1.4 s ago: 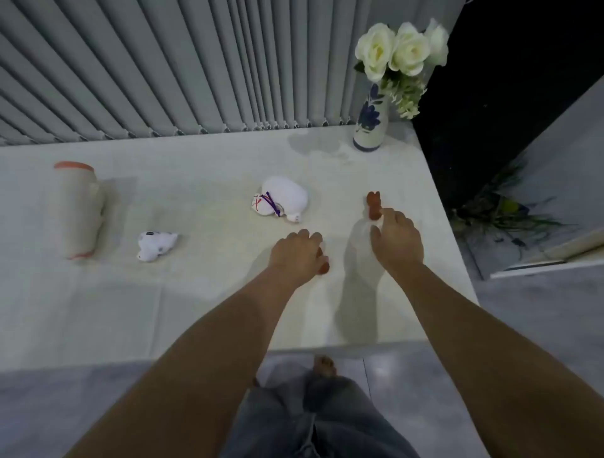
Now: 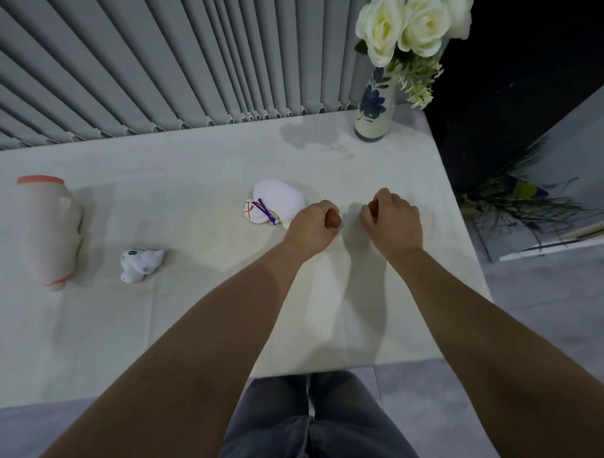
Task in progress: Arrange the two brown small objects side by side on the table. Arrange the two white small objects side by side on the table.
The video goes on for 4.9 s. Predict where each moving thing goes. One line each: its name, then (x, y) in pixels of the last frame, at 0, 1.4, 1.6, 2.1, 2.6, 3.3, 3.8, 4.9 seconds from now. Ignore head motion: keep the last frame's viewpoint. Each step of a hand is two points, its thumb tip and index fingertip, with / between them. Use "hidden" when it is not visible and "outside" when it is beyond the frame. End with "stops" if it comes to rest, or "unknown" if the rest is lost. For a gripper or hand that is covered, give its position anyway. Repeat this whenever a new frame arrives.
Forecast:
small brown wooden figure: (332, 219) (342, 192) (340, 192) (347, 190) (345, 190) (351, 187) stops
small brown wooden figure: (374, 209) (369, 191) stops
small white ceramic animal: (141, 264) (141, 264) (141, 264) (141, 264) (141, 264) (141, 264) (141, 264) (204, 234)
left hand: (332, 228)/(335, 216) (336, 198)/(343, 180) (344, 199)/(342, 172) (347, 196)/(349, 178) (344, 197)/(343, 173) (216, 235)/(211, 216) (157, 266)/(139, 243) (216, 219)/(227, 219)
right hand: (369, 207)/(380, 213) (369, 198)/(374, 183) (369, 197)/(370, 180) (368, 194)/(368, 179) (368, 197)/(375, 173) (278, 217)/(277, 193) (274, 223)/(262, 185) (271, 207)/(280, 189)

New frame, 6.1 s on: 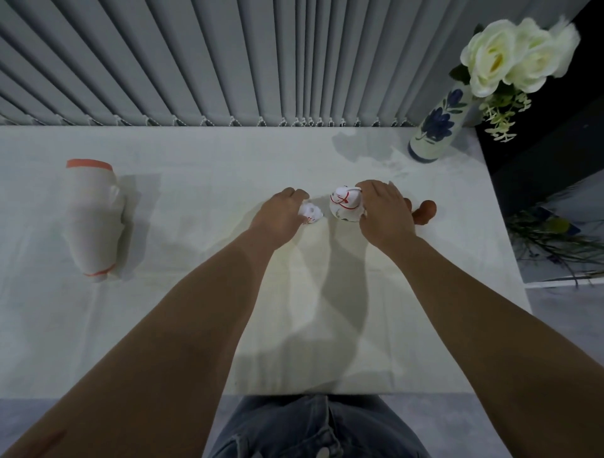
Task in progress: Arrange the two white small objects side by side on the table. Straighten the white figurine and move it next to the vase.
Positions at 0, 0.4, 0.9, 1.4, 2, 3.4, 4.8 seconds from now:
tall white kimono doll figurine: (93, 218) (93, 218) (93, 218) (93, 218) (93, 218) (92, 207) (109, 200)
left hand: (302, 215)/(304, 196) (302, 209)/(310, 195) (298, 206)/(302, 190) (296, 211)/(303, 187) (278, 236)/(267, 213) (89, 240)/(75, 189) (110, 221)/(111, 193)
right hand: (374, 213)/(362, 191) (375, 212)/(364, 186) (373, 214)/(363, 187) (371, 214)/(365, 180) (337, 220)/(341, 184) (83, 258)/(120, 226) (55, 173)/(101, 167)

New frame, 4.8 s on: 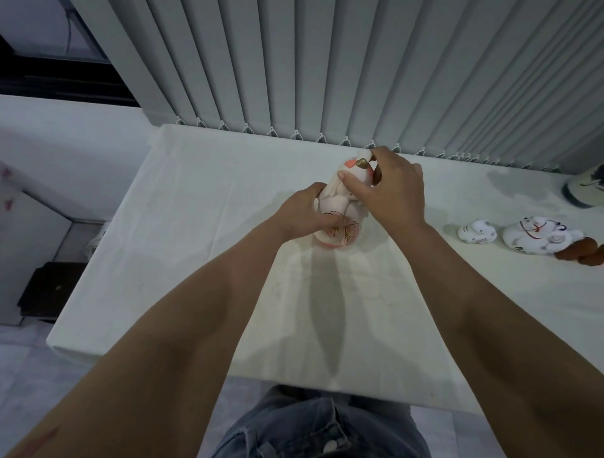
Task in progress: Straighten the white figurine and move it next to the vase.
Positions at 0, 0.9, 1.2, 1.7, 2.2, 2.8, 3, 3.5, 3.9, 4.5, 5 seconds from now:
tall white kimono doll figurine: (345, 200) (351, 203) (351, 203) (420, 197) (460, 187) (458, 186) (471, 168) (566, 135) (568, 141) (577, 140) (574, 141)
left hand: (346, 219)/(333, 195) (361, 216)/(338, 187) (360, 220)/(340, 187) (435, 212)/(411, 180) (478, 201)/(452, 170) (461, 207)/(444, 179) (473, 192)/(456, 163) (561, 158)/(544, 131) (570, 161)/(552, 141) (577, 159)/(554, 140) outside/(601, 200)
right hand: (342, 170)/(368, 171) (359, 242)/(379, 206) (341, 245)/(356, 213) (408, 236)/(424, 210) (441, 222)/(463, 200) (444, 218)/(467, 189) (459, 200)/(480, 174) (554, 165)/(577, 144) (554, 171)/(577, 158) (564, 167)/(584, 157) outside

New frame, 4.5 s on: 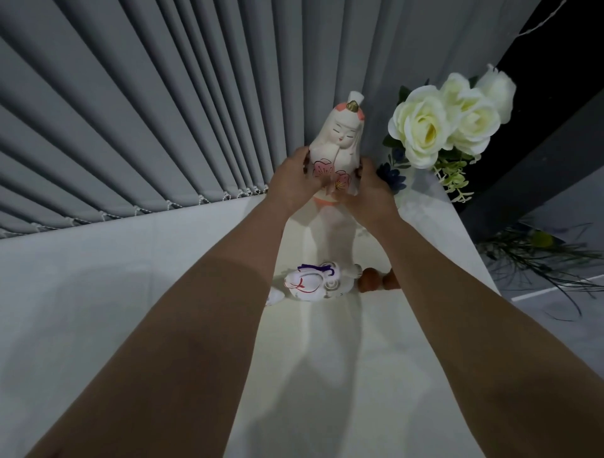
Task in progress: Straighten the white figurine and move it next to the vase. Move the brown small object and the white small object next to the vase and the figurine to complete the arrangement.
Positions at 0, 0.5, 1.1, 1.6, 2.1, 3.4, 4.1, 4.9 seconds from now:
small brown wooden figure: (370, 280) (370, 280) (374, 278) (373, 230) (375, 228) (369, 232) (369, 232) hidden
small brown wooden figure: (391, 280) (391, 280) (398, 277) (399, 234) (399, 229) stops
small white ceramic animal: (274, 296) (274, 296) (274, 296) (274, 296) (274, 296) (274, 296) (264, 261) (278, 206)
white ceramic animal with red and purple cords: (319, 281) (319, 281) (319, 281) (319, 281) (319, 281) (319, 281) (315, 266) (312, 215)
left hand: (337, 178)/(317, 156) (381, 258)/(368, 222) (376, 287)/(368, 264) (377, 238)/(372, 217) (375, 235)/(376, 213) (268, 263)/(263, 251) (259, 270)/(258, 255) (273, 211)/(276, 193)
right hand: (331, 187)/(356, 166) (402, 237)/(398, 216) (399, 286)/(392, 265) (400, 240)/(405, 226) (399, 235)/(403, 222) (320, 302)/(319, 254) (319, 285)/(326, 256) (309, 222)/(322, 211)

